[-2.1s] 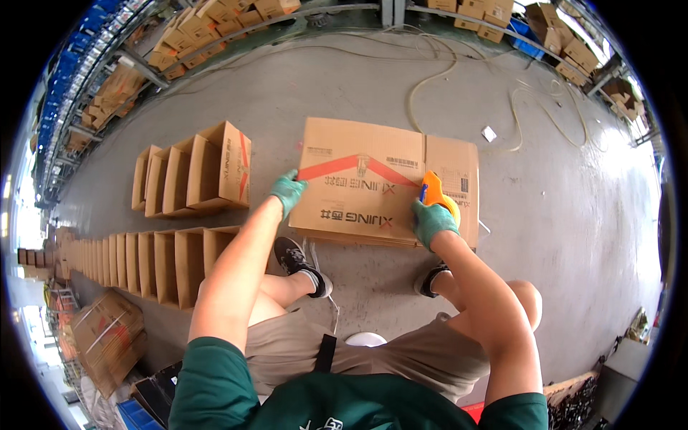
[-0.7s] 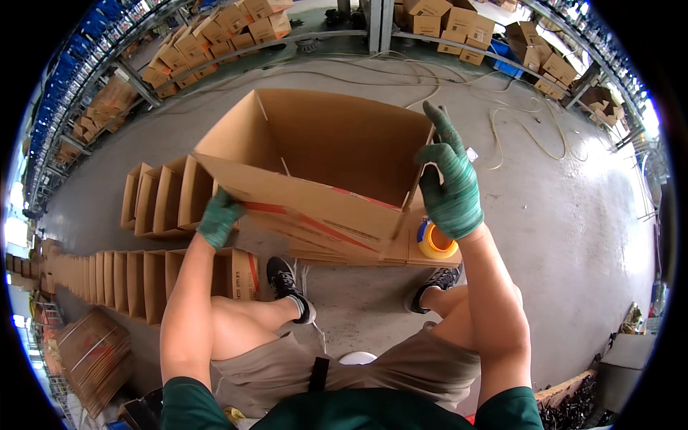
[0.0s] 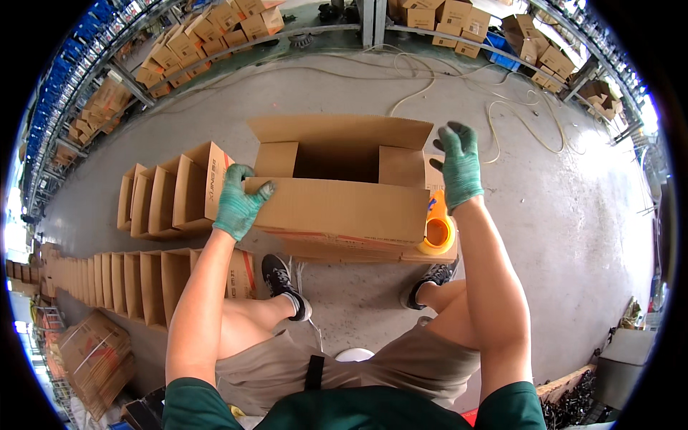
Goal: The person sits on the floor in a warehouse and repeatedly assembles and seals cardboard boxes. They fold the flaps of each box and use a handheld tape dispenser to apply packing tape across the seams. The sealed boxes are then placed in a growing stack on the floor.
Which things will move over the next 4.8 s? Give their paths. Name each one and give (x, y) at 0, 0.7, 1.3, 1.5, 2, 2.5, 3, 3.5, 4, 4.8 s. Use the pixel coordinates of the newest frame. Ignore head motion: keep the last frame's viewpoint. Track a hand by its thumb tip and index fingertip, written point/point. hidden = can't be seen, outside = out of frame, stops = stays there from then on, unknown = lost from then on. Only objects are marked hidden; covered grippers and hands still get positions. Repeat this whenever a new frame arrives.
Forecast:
brown XIJING cardboard box: (339, 188) (342, 197) (345, 200) (348, 200) (344, 198) (330, 205) (330, 205) (332, 203) (330, 203) (349, 197)
blue and orange tape dispenser: (436, 228) (436, 228) (436, 231) (445, 215) (377, 173) (375, 184) (374, 186) (357, 184) (396, 178) (452, 207)
left hand: (277, 186)/(256, 166) (263, 174)/(269, 157) (261, 176)/(267, 161) (263, 175)/(271, 161) (266, 176)/(274, 163) (300, 166)/(312, 178) (295, 169)/(298, 176) (264, 185)/(269, 185) (301, 215)/(301, 154) (404, 221)/(412, 190)
right hand: (440, 133)/(445, 123) (401, 174)/(405, 151) (429, 215)/(430, 202) (421, 207)/(427, 208) (426, 141)/(413, 137) (414, 161)/(423, 173) (403, 177)/(413, 176) (378, 171)/(394, 168) (416, 165)/(425, 165) (448, 213)/(446, 197)

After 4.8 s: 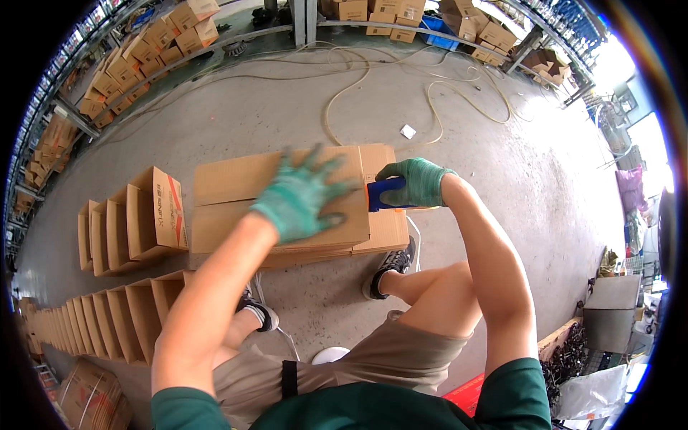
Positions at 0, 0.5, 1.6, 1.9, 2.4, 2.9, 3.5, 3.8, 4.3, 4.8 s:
brown XIJING cardboard box: (279, 204) (274, 204) (226, 196) (223, 176) (174, 202) (167, 197) (128, 215) (136, 215) stops
brown XIJING cardboard box: (378, 226) (378, 226) (378, 226) (378, 226) (378, 226) (378, 226) (378, 226) (378, 226) (307, 206) (309, 204)
blue and orange tape dispenser: (389, 195) (386, 176) (385, 203) (385, 203) (385, 203) (384, 197) (382, 196) (388, 194) (379, 187) (377, 186)
open brown cardboard box: (155, 213) (155, 213) (155, 213) (155, 213) (155, 213) (140, 215) (108, 232) stops
open brown cardboard box: (118, 229) (118, 229) (118, 229) (118, 229) (118, 229) (115, 230) (89, 246) stops
open brown cardboard box: (99, 238) (99, 238) (99, 238) (99, 238) (99, 238) (94, 235) (76, 241) stops
open brown cardboard box: (85, 234) (85, 234) (85, 234) (85, 234) (85, 234) (85, 234) (63, 230) stops
left hand: (342, 217)/(346, 184) (373, 199)/(370, 186) (123, 191)/(170, 194) (162, 219)/(173, 219) (194, 235)/(186, 241) (196, 225)/(198, 225) (156, 242)/(156, 217) (208, 218)/(213, 208) (241, 216)/(243, 212) (235, 209)/(236, 207)
right hand: (387, 201)/(383, 185) (377, 191)/(372, 180) (381, 201)/(357, 153) (338, 183)/(320, 136) (358, 183)/(342, 156) (359, 197)/(340, 180) (360, 204)/(343, 185) (390, 211)/(386, 179) (362, 216)/(362, 199) (354, 199)/(359, 208)

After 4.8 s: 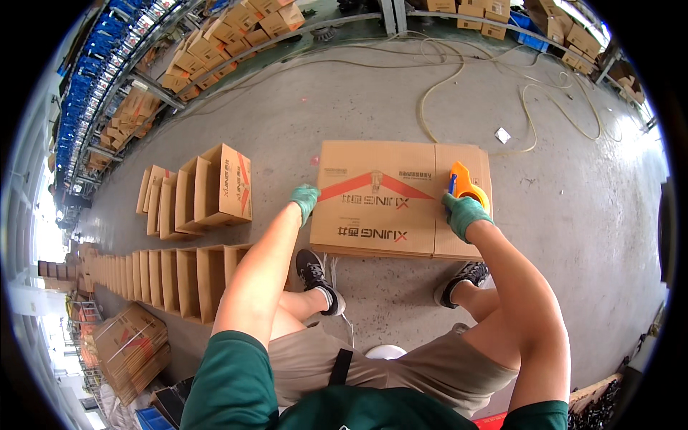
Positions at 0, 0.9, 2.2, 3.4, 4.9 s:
brown XIJING cardboard box: (396, 199) (341, 168) (368, 174) (371, 183) (349, 188)
blue and orange tape dispenser: (466, 188) (464, 220) (464, 220) (482, 199) (392, 160)
left hand: (319, 192)/(320, 190) (253, 189)/(252, 171) (303, 177)/(279, 147) (289, 169)/(291, 151) (338, 150)/(345, 160)
right hand: (442, 198)/(445, 208) (445, 149)/(438, 104) (467, 114)/(476, 102) (458, 201)/(466, 190) (411, 150)/(423, 152)

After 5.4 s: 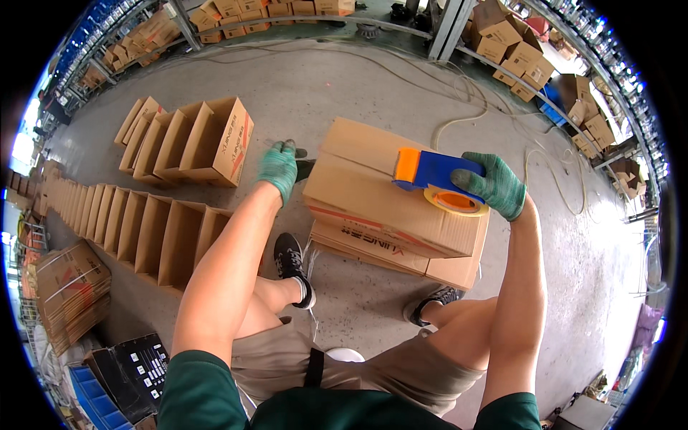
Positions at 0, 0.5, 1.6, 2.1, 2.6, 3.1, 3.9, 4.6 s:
brown XIJING cardboard box: (387, 191) (387, 192) (400, 188) (404, 188) (399, 193) (421, 209) (392, 186) (393, 166)
blue and orange tape dispenser: (441, 182) (441, 182) (490, 219) (484, 230) (473, 229) (478, 272) (466, 245) (466, 245)
left hand: (293, 141)/(300, 146) (355, 184)/(358, 132) (469, 231)/(473, 214) (463, 227)/(464, 216) (459, 225)/(462, 216) (462, 226)/(456, 220) (324, 150)/(303, 133) (271, 123)/(296, 152)
right hand: (450, 177)/(456, 176) (448, 175)/(453, 176) (496, 236)/(495, 213) (487, 248)/(491, 223) (479, 253)/(481, 227) (453, 273)/(450, 262) (465, 219)/(467, 202) (491, 233)/(482, 177)

